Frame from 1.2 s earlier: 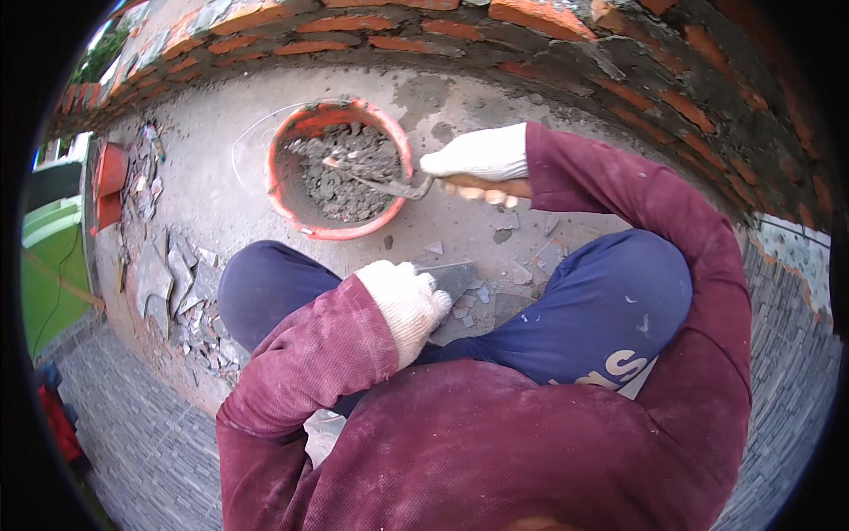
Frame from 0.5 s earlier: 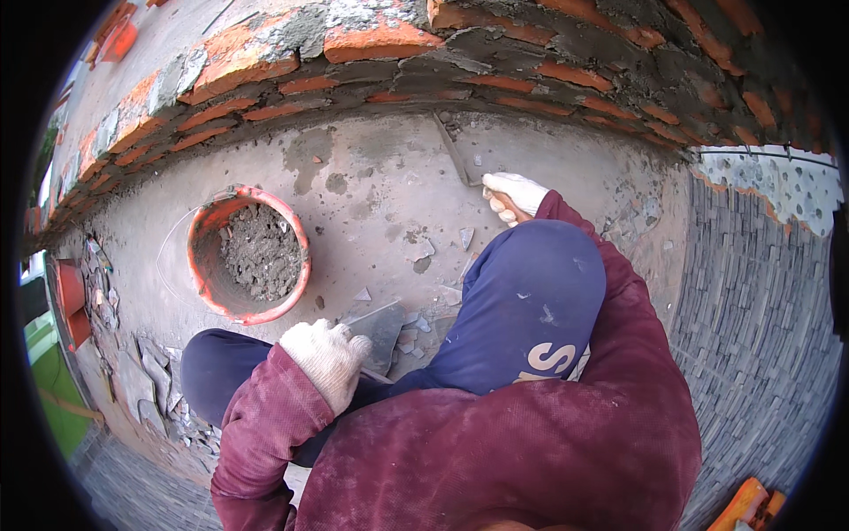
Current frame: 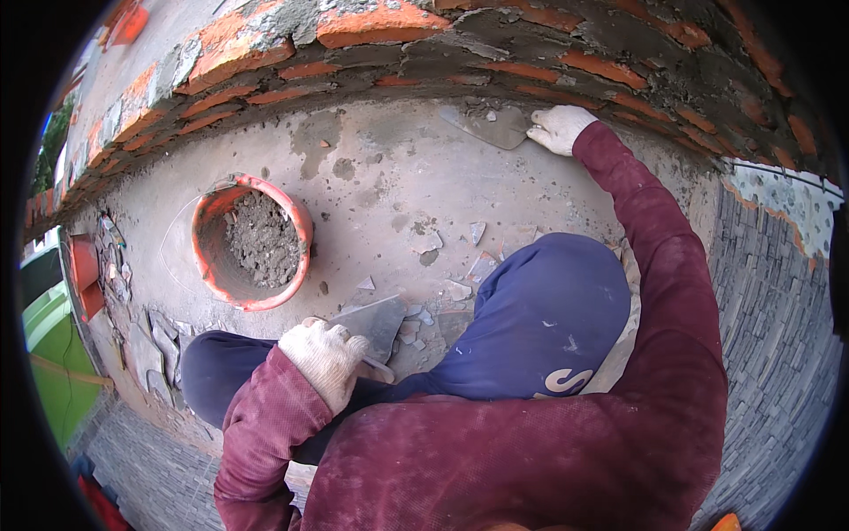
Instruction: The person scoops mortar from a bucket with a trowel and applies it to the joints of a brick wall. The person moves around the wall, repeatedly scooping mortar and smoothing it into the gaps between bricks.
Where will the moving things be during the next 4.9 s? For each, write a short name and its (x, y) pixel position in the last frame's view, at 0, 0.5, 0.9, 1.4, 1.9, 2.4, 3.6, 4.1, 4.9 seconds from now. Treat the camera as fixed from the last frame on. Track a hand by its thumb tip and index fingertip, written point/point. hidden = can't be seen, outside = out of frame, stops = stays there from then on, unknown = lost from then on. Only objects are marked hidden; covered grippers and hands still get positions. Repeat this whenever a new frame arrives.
metal trowel with wooden handle: (496, 126) (412, 134) (170, 301) (417, 408) (65, 156) (75, 318) (43, 288) hidden hidden
left hand: (349, 368)/(352, 356) (394, 473)/(396, 462) (465, 494)/(481, 476) (387, 507)/(390, 482) outside/(386, 518) (368, 525)/(363, 501) (140, 416)/(150, 401) (106, 395)/(116, 385) (52, 290)/(56, 281)
right hand: (530, 131)/(538, 123) (498, 156)/(510, 142) (250, 265)/(270, 299) (571, 352)/(578, 314) (121, 242)/(138, 198) (174, 358)/(184, 332) (105, 297)/(126, 282) unknown

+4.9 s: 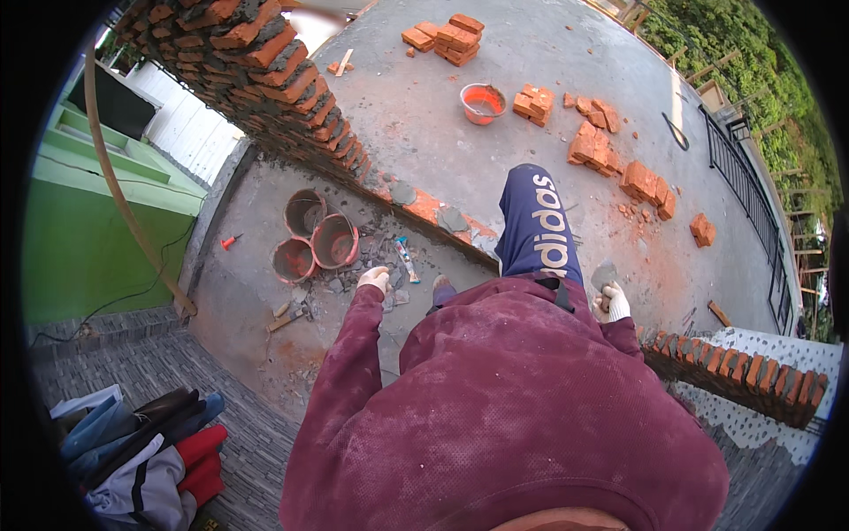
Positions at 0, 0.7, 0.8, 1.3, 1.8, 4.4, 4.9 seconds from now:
metal trowel with wooden handle: (605, 279) (532, 130) (519, 112) (497, 94) (494, 85) hidden hidden
left hand: (387, 275)/(388, 270) (395, 307)/(396, 302) (396, 281)/(395, 276) (401, 238)/(394, 243) (396, 125)/(397, 127) unknown
right hand: (606, 288)/(609, 280) (552, 140)/(547, 142) (537, 121)/(531, 123) (506, 110)/(506, 113) (554, 167)/(550, 173) unknown

